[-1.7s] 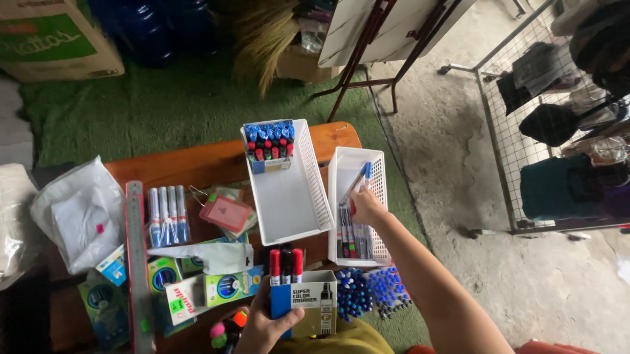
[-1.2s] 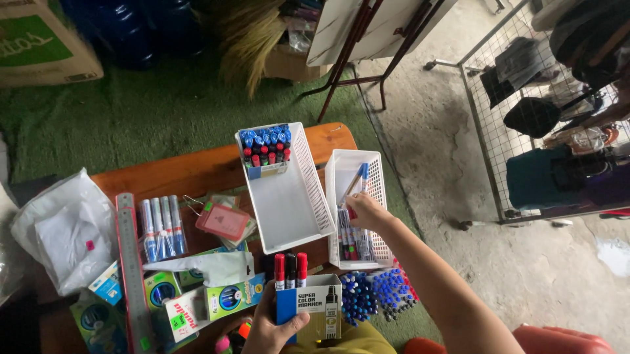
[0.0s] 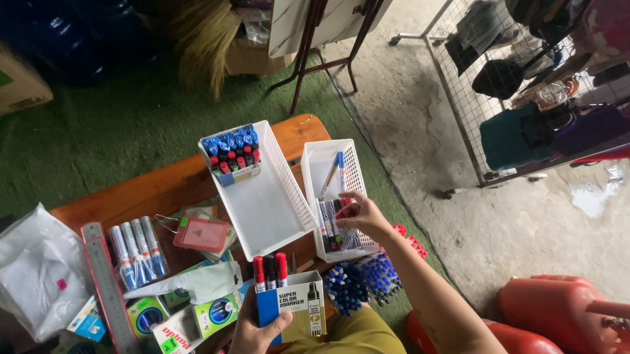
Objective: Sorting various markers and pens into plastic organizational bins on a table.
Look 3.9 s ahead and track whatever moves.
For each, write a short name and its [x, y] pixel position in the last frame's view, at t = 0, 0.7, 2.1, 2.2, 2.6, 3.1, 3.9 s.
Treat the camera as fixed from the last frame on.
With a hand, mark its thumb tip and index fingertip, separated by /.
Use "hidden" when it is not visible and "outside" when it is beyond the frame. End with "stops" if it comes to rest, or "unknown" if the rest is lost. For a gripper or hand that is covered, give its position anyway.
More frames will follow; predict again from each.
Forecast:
blue and yellow marker box: [292, 310] [291, 309] [294, 311] [307, 310] [339, 299] [251, 235] [271, 224]
bunch of red and black markers: [270, 272] [270, 271] [275, 271] [289, 268] [334, 258] [344, 217] hidden
left hand: [288, 311]/[276, 281] [287, 311]/[276, 280] [291, 312]/[274, 277] [304, 309]/[290, 279] [343, 299]/[323, 267] [255, 240]/[231, 231] [257, 238]/[261, 205]
right hand: [337, 223]/[336, 199] [347, 176]/[346, 168] [324, 195]/[325, 191] [319, 205]/[317, 201] [319, 245]/[322, 241] [338, 196]/[343, 195] [252, 182]/[268, 163]

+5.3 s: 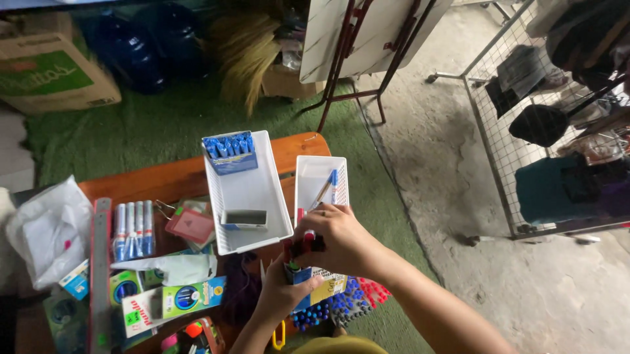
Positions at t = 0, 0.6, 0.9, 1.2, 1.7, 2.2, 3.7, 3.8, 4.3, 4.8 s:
black marker with green sticker: [293, 264] [291, 247] [309, 226] [309, 236] [362, 205] hidden hidden hidden hidden hidden
black-capped marker: hidden hidden hidden hidden [314, 269] [319, 261] [369, 184] [357, 198] [319, 189] [319, 189]
black-capped marker: hidden hidden hidden hidden hidden hidden [321, 252] [321, 253] [316, 246] [321, 230]
left hand: [321, 278]/[313, 249] [315, 289]/[309, 262] [318, 289]/[312, 262] [320, 288]/[313, 262] [318, 296]/[310, 266] [317, 290]/[309, 266] [312, 286]/[303, 265] [312, 286]/[304, 264] [309, 281]/[299, 264] [310, 273]/[299, 250]
right hand: [297, 263]/[298, 238] [294, 227]/[289, 217] [298, 228]/[292, 212] [300, 249]/[308, 240] [334, 182]/[346, 180] [320, 274]/[311, 252] [341, 169]/[345, 171] [330, 179]/[334, 177] [330, 237]/[309, 228] [316, 239]/[322, 218]

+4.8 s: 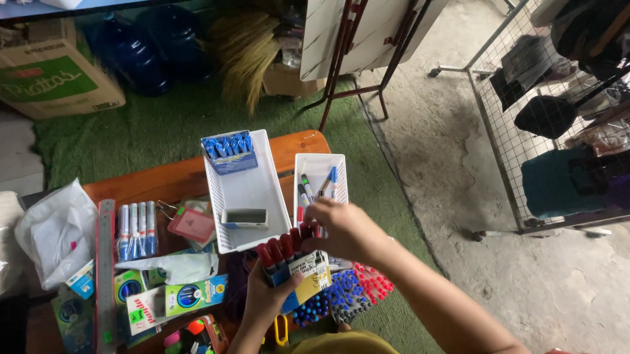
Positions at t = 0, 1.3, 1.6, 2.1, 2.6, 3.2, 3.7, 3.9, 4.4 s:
Pilot marker box with red markers: [300, 278] [264, 238] [266, 242] [274, 249] [282, 255] [276, 257] [267, 259] [263, 258] [248, 264]
black-capped marker: [308, 232] [325, 200] hidden hidden hidden hidden hidden hidden hidden
red marker with green sticker: hidden hidden hidden [317, 209] [309, 204] [296, 214] [287, 218] [284, 218] [276, 221]
left hand: [300, 275]/[290, 252] [265, 235]/[257, 221] [268, 239]/[259, 225] [272, 244]/[265, 227] [282, 251]/[274, 231] [278, 253]/[269, 234] [268, 253]/[258, 234] [264, 253]/[253, 233] [243, 255]/[242, 230]
right hand: [303, 241]/[309, 220] [328, 194]/[326, 191] [325, 211]/[325, 207] [324, 201]/[317, 190] [314, 179]/[312, 173] [291, 212]/[290, 204] [280, 214]/[284, 206] [276, 215]/[280, 208] [280, 217]/[274, 209]

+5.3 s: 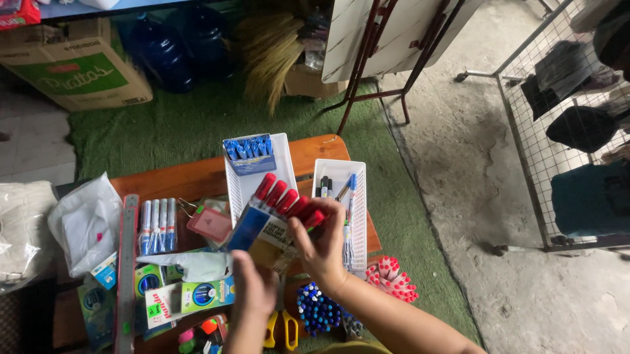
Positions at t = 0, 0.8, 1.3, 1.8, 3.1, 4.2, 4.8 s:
Pilot marker box with red markers: [264, 238] [241, 248] [251, 254] [249, 254] [245, 281] [270, 260] [284, 263]
red marker with green sticker: [311, 221] [290, 259] [296, 264] [298, 269] [391, 327] [304, 235] hidden
left hand: [230, 249]/[239, 221] [193, 239]/[223, 216] [210, 241]/[240, 227] [210, 239]/[238, 226] [202, 256]/[254, 251] [227, 252]/[248, 242] [244, 247]/[262, 241]
right hand: [292, 223]/[312, 204] [300, 268]/[298, 248] [310, 268]/[290, 244] [301, 272]/[289, 254] [398, 329]/[388, 312] [316, 228]/[312, 221] [315, 218]/[307, 202]

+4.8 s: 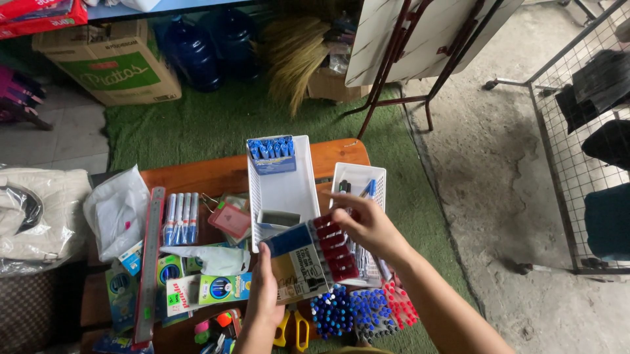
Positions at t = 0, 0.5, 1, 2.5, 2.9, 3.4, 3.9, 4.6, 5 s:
Pilot marker box with red markers: [298, 263] [303, 257] [319, 292] [282, 271] [273, 282] [241, 307] [270, 307] [279, 294] [274, 292]
red-capped marker: hidden hidden hidden [338, 255] [345, 244] [465, 281] [386, 272] hidden hidden
left hand: [261, 244]/[279, 239] [263, 250]/[271, 243] [279, 278]/[329, 282] [245, 244]/[274, 237] [251, 241]/[280, 244] [226, 254]/[255, 258] [239, 261]/[272, 265] [257, 282]/[274, 276] [250, 283]/[266, 277]
right hand: [332, 220]/[325, 204] [323, 259]/[321, 231] [341, 282]/[331, 262] [342, 252]/[345, 221] [360, 262]/[355, 234] [529, 275]/[551, 253] [420, 304]/[455, 305] [308, 258]/[302, 215] [337, 221]/[333, 214]

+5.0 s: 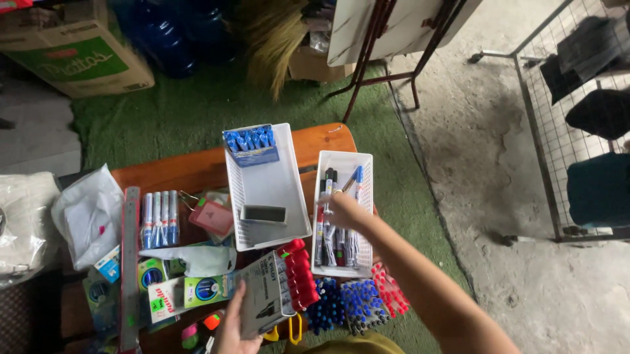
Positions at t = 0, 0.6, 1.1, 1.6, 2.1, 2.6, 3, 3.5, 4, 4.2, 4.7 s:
Pilot marker box with red markers: [266, 292] [271, 280] [284, 273] [281, 278] [268, 280] [272, 280] [271, 281] [266, 275] [269, 268] [263, 271] [266, 273]
red-capped marker: [320, 234] [337, 202] [317, 233] [312, 241] hidden hidden hidden hidden hidden hidden hidden
red-capped marker: hidden hidden hidden hidden hidden hidden [332, 229] [327, 228] [297, 250] [296, 257] [301, 257]
left hand: [241, 285]/[257, 278] [245, 274]/[264, 267] [259, 268]/[276, 261] [256, 276]/[269, 267] [242, 279]/[256, 266] [247, 280]/[260, 268] [245, 281]/[259, 269] [243, 274]/[251, 261] [245, 266]/[254, 257] stops
right hand: [327, 213]/[322, 206] [345, 200]/[349, 187] [313, 238]/[314, 221] [302, 245]/[310, 221] [331, 218]/[332, 215] [325, 234]/[328, 218] [327, 223]/[330, 218] [339, 210]/[350, 191] [295, 246]/[298, 235] [333, 209]/[327, 203] [340, 223]/[344, 203]

